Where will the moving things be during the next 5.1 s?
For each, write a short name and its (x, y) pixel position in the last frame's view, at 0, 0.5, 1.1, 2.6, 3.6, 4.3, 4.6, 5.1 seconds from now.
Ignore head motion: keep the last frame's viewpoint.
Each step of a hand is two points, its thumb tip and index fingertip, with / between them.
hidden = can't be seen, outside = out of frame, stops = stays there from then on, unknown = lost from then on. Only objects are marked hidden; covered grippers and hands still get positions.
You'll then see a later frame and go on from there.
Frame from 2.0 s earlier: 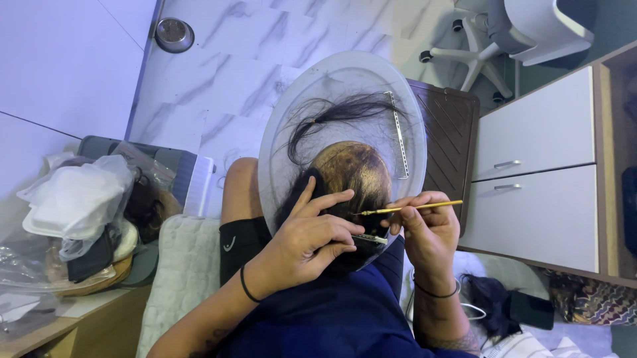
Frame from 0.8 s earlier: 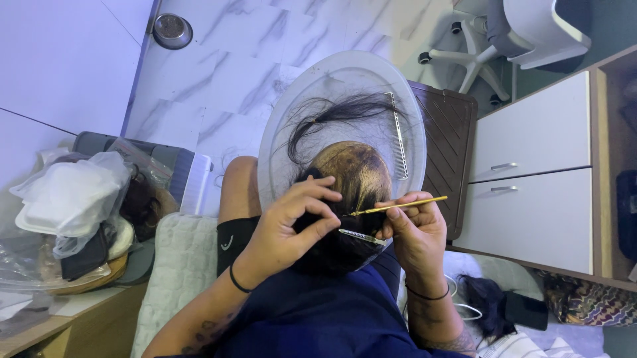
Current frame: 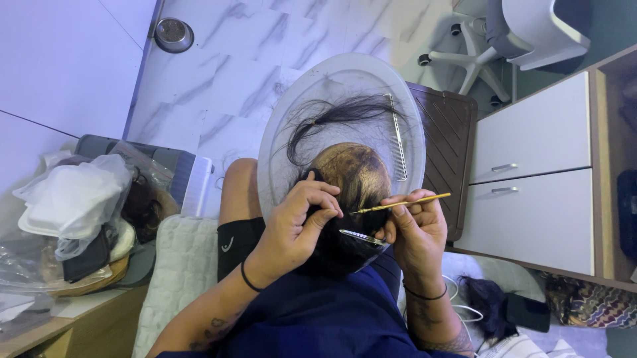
yellow-handled hair ventilating needle: (401, 204) (402, 209) (417, 187) (397, 205) (396, 206) (401, 211) (408, 217) (418, 191)
left hand: (335, 209)/(333, 213) (337, 212)/(335, 215) (339, 211)/(337, 213) (348, 245)/(345, 248) (328, 208)/(328, 213) (338, 209)/(337, 212) stops
right hand: (399, 206)/(412, 198) (399, 209)/(413, 204) (408, 188)/(421, 185) (394, 205)/(403, 202) (394, 206)/(406, 201) (397, 211)/(412, 205) (409, 213)/(420, 212) (412, 192)/(425, 190)

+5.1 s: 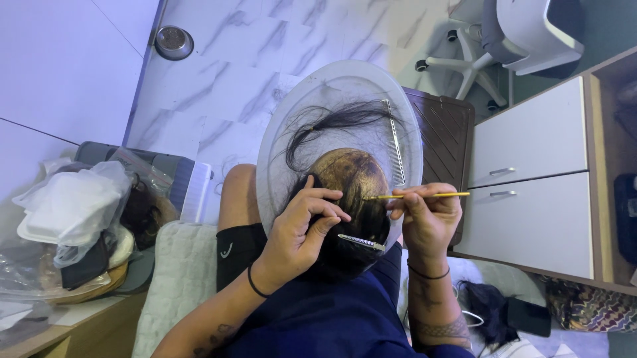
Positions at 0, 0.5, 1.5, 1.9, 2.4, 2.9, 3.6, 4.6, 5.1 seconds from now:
yellow-handled hair ventilating needle: (417, 196) (412, 146) (408, 215) (399, 205) (396, 210) (396, 211) (404, 206) (416, 196) (431, 159)
left hand: (340, 216)/(337, 218) (328, 224)/(328, 225) (352, 252)/(348, 253) (354, 252)/(350, 254) (339, 229)/(335, 226) (335, 212)/(332, 214) (340, 214)/(337, 218) (340, 214)/(335, 218) (335, 228)/(333, 228)
right hand: (411, 197)/(424, 195) (407, 143)/(413, 147) (404, 218)/(416, 215) (399, 204)/(407, 201) (391, 212)/(403, 204) (392, 210)/(402, 204) (403, 207)/(416, 200) (410, 196)/(423, 194) (429, 156)/(434, 161)

